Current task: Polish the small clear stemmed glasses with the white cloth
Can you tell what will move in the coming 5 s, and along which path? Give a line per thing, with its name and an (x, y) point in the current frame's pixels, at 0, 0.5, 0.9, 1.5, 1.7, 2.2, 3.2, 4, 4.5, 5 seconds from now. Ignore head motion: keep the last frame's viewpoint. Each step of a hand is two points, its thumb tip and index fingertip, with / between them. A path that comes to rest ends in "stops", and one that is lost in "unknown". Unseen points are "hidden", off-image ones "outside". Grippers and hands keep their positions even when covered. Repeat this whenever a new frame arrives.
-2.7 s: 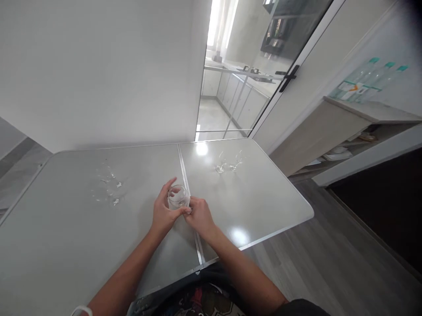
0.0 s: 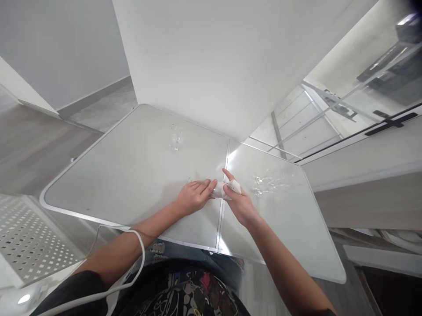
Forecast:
white cloth: (226, 189) (221, 199) (227, 185) (226, 188) (247, 178) (223, 191) (221, 184) (211, 192) (201, 199) (198, 216)
small clear stemmed glass: (214, 190) (205, 207) (215, 189) (211, 197) (212, 189) (213, 192) (209, 186) (208, 178) (203, 182) (201, 181)
left hand: (213, 195)/(216, 184) (212, 199)/(210, 209) (216, 198)/(215, 184) (216, 192)/(215, 201) (215, 192)/(217, 188) (213, 200)/(217, 199) (209, 192)/(208, 194) (208, 182)/(203, 188) (212, 185)/(205, 172) (207, 182)/(205, 171)
right hand: (225, 185)/(224, 170) (221, 212)/(207, 194) (225, 180)/(220, 172) (229, 182)/(225, 170) (259, 183)/(260, 172) (224, 193)/(221, 192) (224, 178)/(219, 174) (211, 187)/(207, 187) (201, 198)/(200, 193) (202, 200)/(203, 202)

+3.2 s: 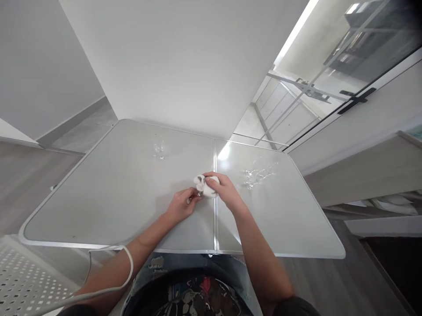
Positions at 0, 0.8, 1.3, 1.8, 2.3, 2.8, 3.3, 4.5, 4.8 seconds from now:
white cloth: (206, 185) (199, 195) (191, 204) (188, 221) (216, 185) (199, 192) (199, 199) (270, 213) (270, 203)
small clear stemmed glass: (196, 190) (194, 182) (187, 187) (185, 186) (181, 186) (184, 194) (183, 190) (293, 195) (282, 186)
left hand: (198, 196)/(197, 197) (195, 185)/(191, 193) (198, 188)/(190, 177) (191, 186)/(189, 176) (188, 188)/(178, 175) (198, 199)/(185, 185) (196, 193)/(182, 179) (196, 188)/(194, 188) (189, 182)/(188, 183)
right hand: (208, 179)/(203, 176) (198, 190)/(196, 191) (191, 202)/(189, 198) (190, 205)/(192, 206) (221, 186)/(218, 184) (200, 192)/(202, 193) (202, 193)/(204, 190) (273, 194)/(271, 196) (270, 188)/(269, 190)

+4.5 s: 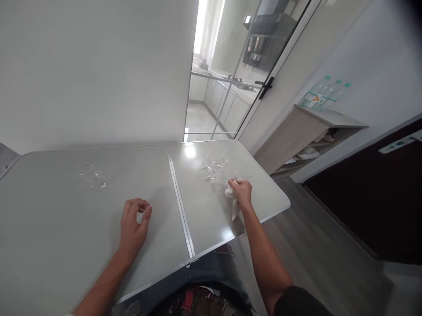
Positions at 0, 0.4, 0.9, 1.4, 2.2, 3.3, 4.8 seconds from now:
white cloth: (232, 198) (232, 189) (232, 202) (222, 211) (175, 204) (174, 197) (173, 194)
small clear stemmed glass: (239, 177) (233, 172) (223, 176) stops
small clear stemmed glass: (96, 177) (96, 177) (96, 177) (99, 180) (147, 187) (169, 205) (168, 203)
left hand: (149, 208)/(148, 208) (141, 205)/(141, 206) (122, 193)/(104, 188) (110, 180)/(103, 180) (147, 195)/(144, 190) (166, 214)/(166, 206) (170, 211)/(167, 216)
right hand: (230, 181)/(229, 183) (228, 176)/(228, 178) (232, 184)/(234, 189) (232, 192)/(224, 189) (182, 205)/(182, 198) (175, 196)/(173, 182) (177, 195)/(168, 192)

